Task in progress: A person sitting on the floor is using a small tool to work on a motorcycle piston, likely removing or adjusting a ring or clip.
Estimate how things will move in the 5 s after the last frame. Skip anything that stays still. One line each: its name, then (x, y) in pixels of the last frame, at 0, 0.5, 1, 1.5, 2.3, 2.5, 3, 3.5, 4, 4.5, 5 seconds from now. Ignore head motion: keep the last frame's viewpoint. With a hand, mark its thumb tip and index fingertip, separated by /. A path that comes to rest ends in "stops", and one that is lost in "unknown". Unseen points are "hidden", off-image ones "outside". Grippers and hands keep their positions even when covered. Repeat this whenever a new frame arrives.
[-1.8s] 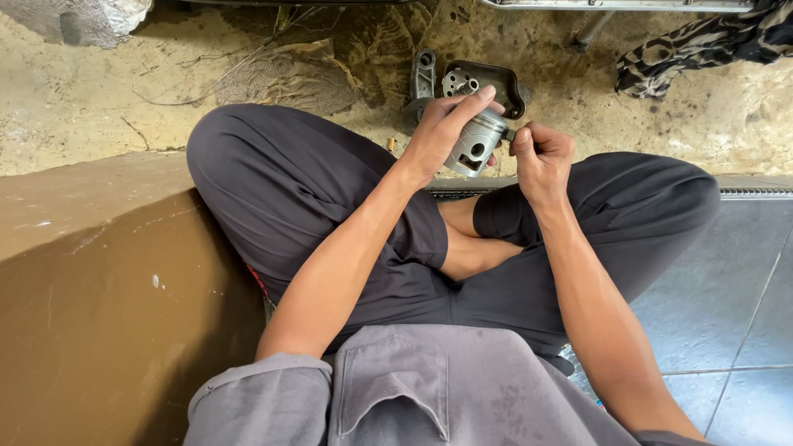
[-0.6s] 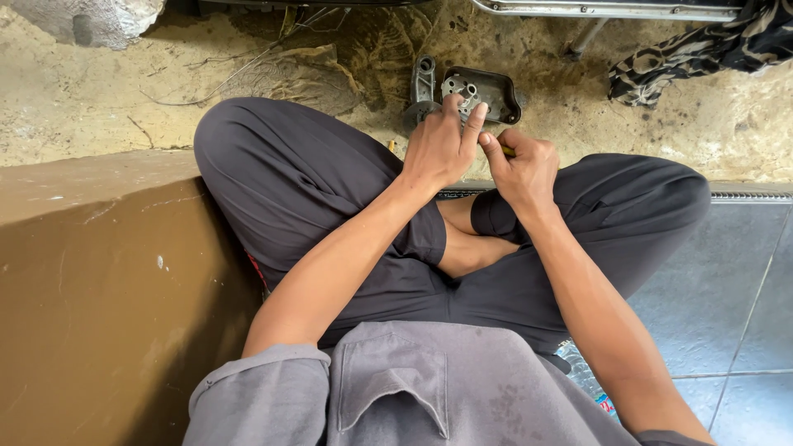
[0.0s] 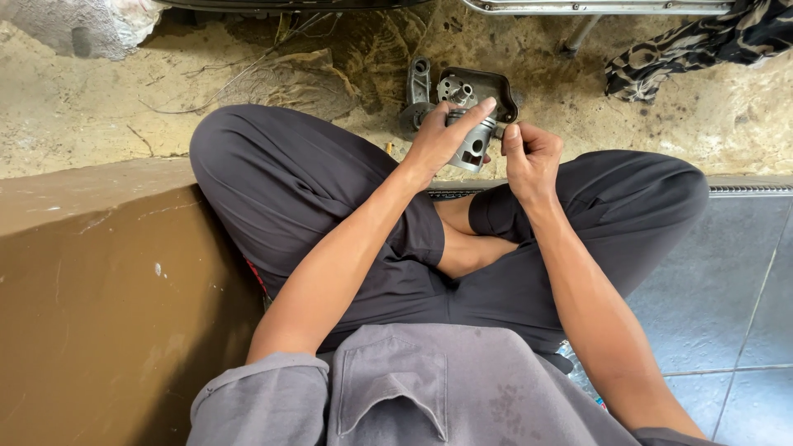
silver metal piston: (471, 139) (466, 131) (465, 134) (466, 142) (461, 128) (479, 142) (471, 134) (472, 127) (466, 128) (466, 134) (461, 123)
left hand: (494, 104)/(474, 119) (492, 90)/(492, 112) (478, 93)/(482, 124) (473, 108)/(470, 132) (485, 109)/(462, 124) (491, 104)/(481, 119) (499, 101)/(472, 109) (484, 84)/(471, 122) (471, 82)/(491, 119) (475, 92)/(483, 127) (484, 107)/(458, 131)
right hand: (515, 120)/(504, 157) (514, 115)/(503, 152) (514, 119)/(502, 154) (502, 129)/(504, 161) (488, 131)/(498, 158) (522, 120)/(507, 153) (528, 120)/(510, 153) (515, 121)/(511, 152) (512, 120)/(510, 151) (515, 121)/(505, 154) (493, 127)/(498, 160)

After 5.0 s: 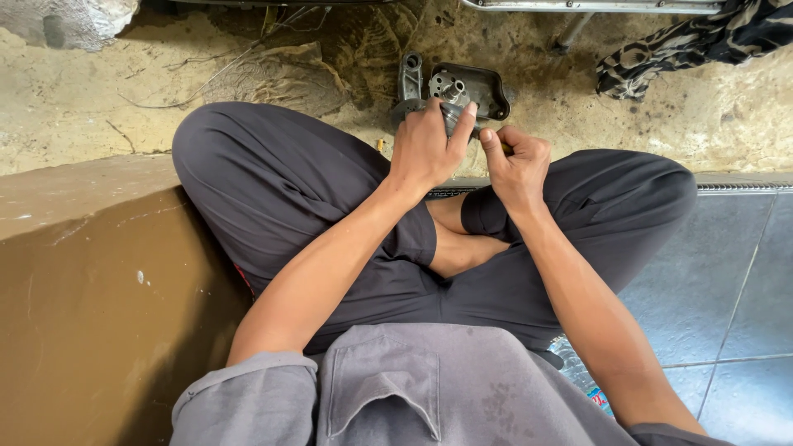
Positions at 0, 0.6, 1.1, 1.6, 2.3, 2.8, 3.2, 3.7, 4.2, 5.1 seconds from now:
silver metal piston: (454, 124) (460, 132) (460, 135) (460, 140) (456, 138) (462, 138) (466, 157) (471, 146) (472, 130) (475, 119)
small yellow-handled tool: (498, 144) (496, 125) (496, 129) (499, 141) (493, 152) (524, 138) (513, 134) (512, 132) (510, 131) (526, 127)
left hand: (478, 108)/(451, 131) (467, 87)/(474, 120) (466, 88)/(480, 125) (462, 104)/(449, 144) (454, 115)/(441, 139) (459, 88)/(466, 129) (460, 97)/(514, 139) (464, 108)/(510, 124) (467, 105)/(510, 108) (475, 82)/(501, 86)
right hand: (486, 128)/(491, 160) (508, 115)/(498, 152) (507, 117)/(500, 156) (494, 126)/(495, 160) (475, 138)/(487, 163) (553, 126)/(518, 149) (539, 124)/(512, 147) (533, 119)/(510, 148) (530, 115)/(507, 146) (548, 112)/(520, 141)

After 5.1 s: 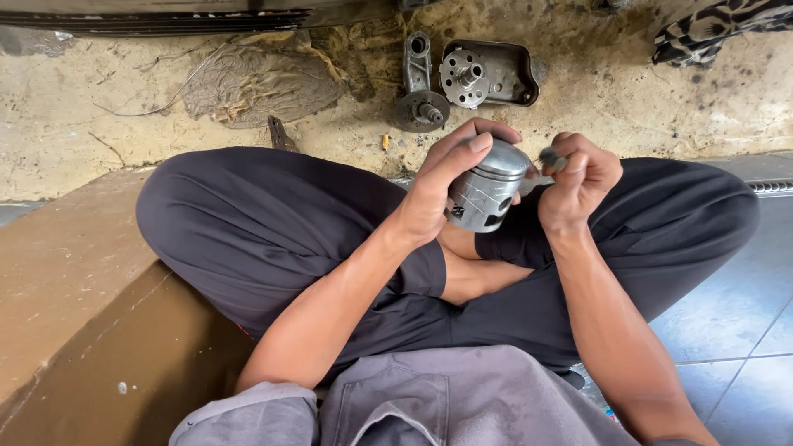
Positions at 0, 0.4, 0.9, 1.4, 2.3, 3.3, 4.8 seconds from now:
silver metal piston: (486, 186) (482, 177) (477, 168) (478, 162) (472, 157) (465, 155) (460, 156)
small yellow-handled tool: (553, 160) (530, 164) (532, 167) (519, 152) (528, 157) (510, 179) (498, 190)
left hand: (486, 144)/(521, 138) (491, 143)/(510, 129) (483, 133)/(492, 123) (485, 126)/(493, 116) (480, 122)/(481, 115) (470, 121)/(466, 118) (471, 131)/(456, 125)
right hand: (581, 152)/(545, 171) (536, 161)/(542, 176) (523, 155)/(529, 182) (528, 139)/(531, 173) (517, 143)/(522, 171) (478, 162)/(499, 188) (467, 182)/(482, 194)

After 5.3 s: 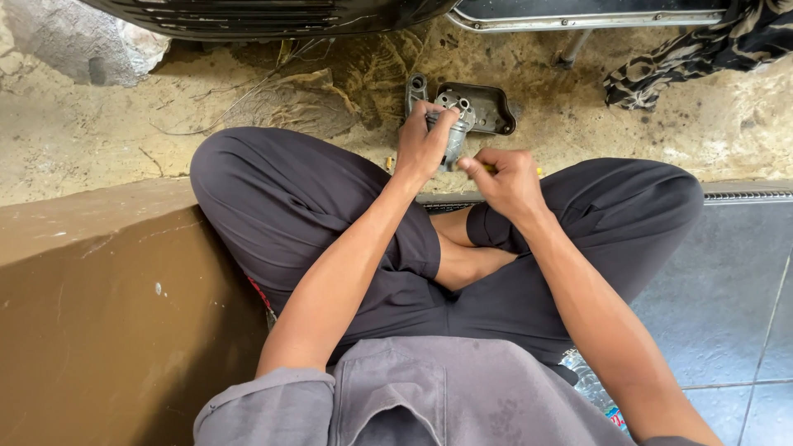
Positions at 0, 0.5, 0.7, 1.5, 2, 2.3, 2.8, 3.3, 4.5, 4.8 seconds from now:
small yellow-handled tool: (486, 167) (492, 159) (489, 166) (489, 156) (491, 157) (485, 149) (485, 148) (485, 155) (490, 143) (489, 143)
left hand: (458, 109)/(447, 114) (458, 110)/(448, 116) (457, 108)/(445, 113) (459, 115)/(456, 132) (473, 106)/(470, 130) (470, 99)/(469, 126) (475, 103)/(463, 134) (460, 105)/(461, 133) (469, 109)/(474, 119) (468, 113)/(468, 123)
right hand: (465, 153)/(475, 174) (475, 145)/(478, 170) (465, 155)/(475, 175) (476, 144)/(479, 171) (478, 143)/(480, 171) (486, 134)/(484, 167) (487, 135)/(485, 167) (476, 143)/(478, 170) (488, 133)/(483, 165) (491, 133)/(486, 165)

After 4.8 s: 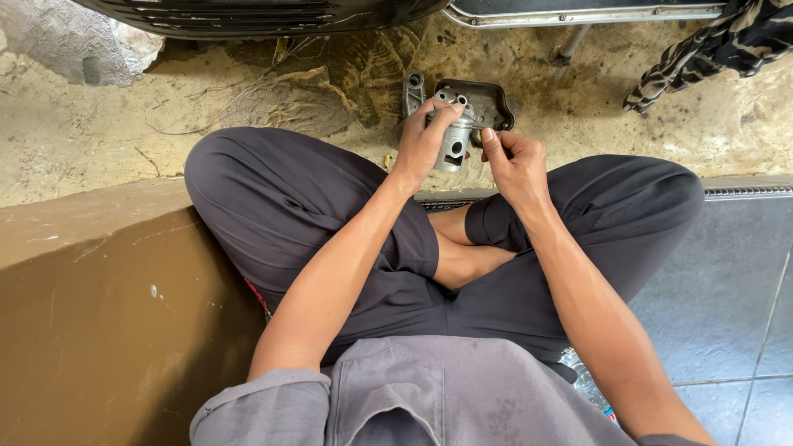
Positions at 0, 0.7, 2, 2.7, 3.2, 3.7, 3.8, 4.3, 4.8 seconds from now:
left hand: (465, 110)/(465, 120) (458, 100)/(457, 111) (441, 92)/(464, 112) (425, 87)/(460, 108) (416, 85)/(457, 105) (433, 93)/(457, 109) (436, 95)/(456, 113) (458, 107)/(456, 117) (436, 91)/(457, 111)
right hand: (488, 130)/(484, 162) (494, 128)/(489, 159) (494, 126)/(493, 157) (484, 132)/(513, 167) (481, 136)/(508, 171) (483, 134)/(505, 170) (483, 134)/(508, 171) (483, 134)/(489, 162) (481, 133)/(509, 169)

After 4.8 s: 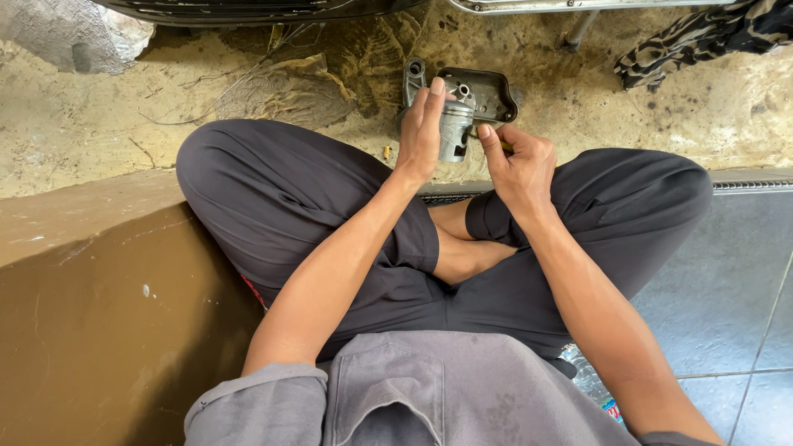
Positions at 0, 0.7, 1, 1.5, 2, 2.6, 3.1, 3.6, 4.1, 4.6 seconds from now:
left hand: (436, 84)/(458, 104) (419, 80)/(453, 99) (435, 85)/(459, 109) (440, 85)/(455, 101) (417, 76)/(450, 96) (445, 88)/(445, 114) (452, 90)/(449, 108) (422, 79)/(455, 99) (419, 78)/(453, 97) (439, 85)/(456, 106)

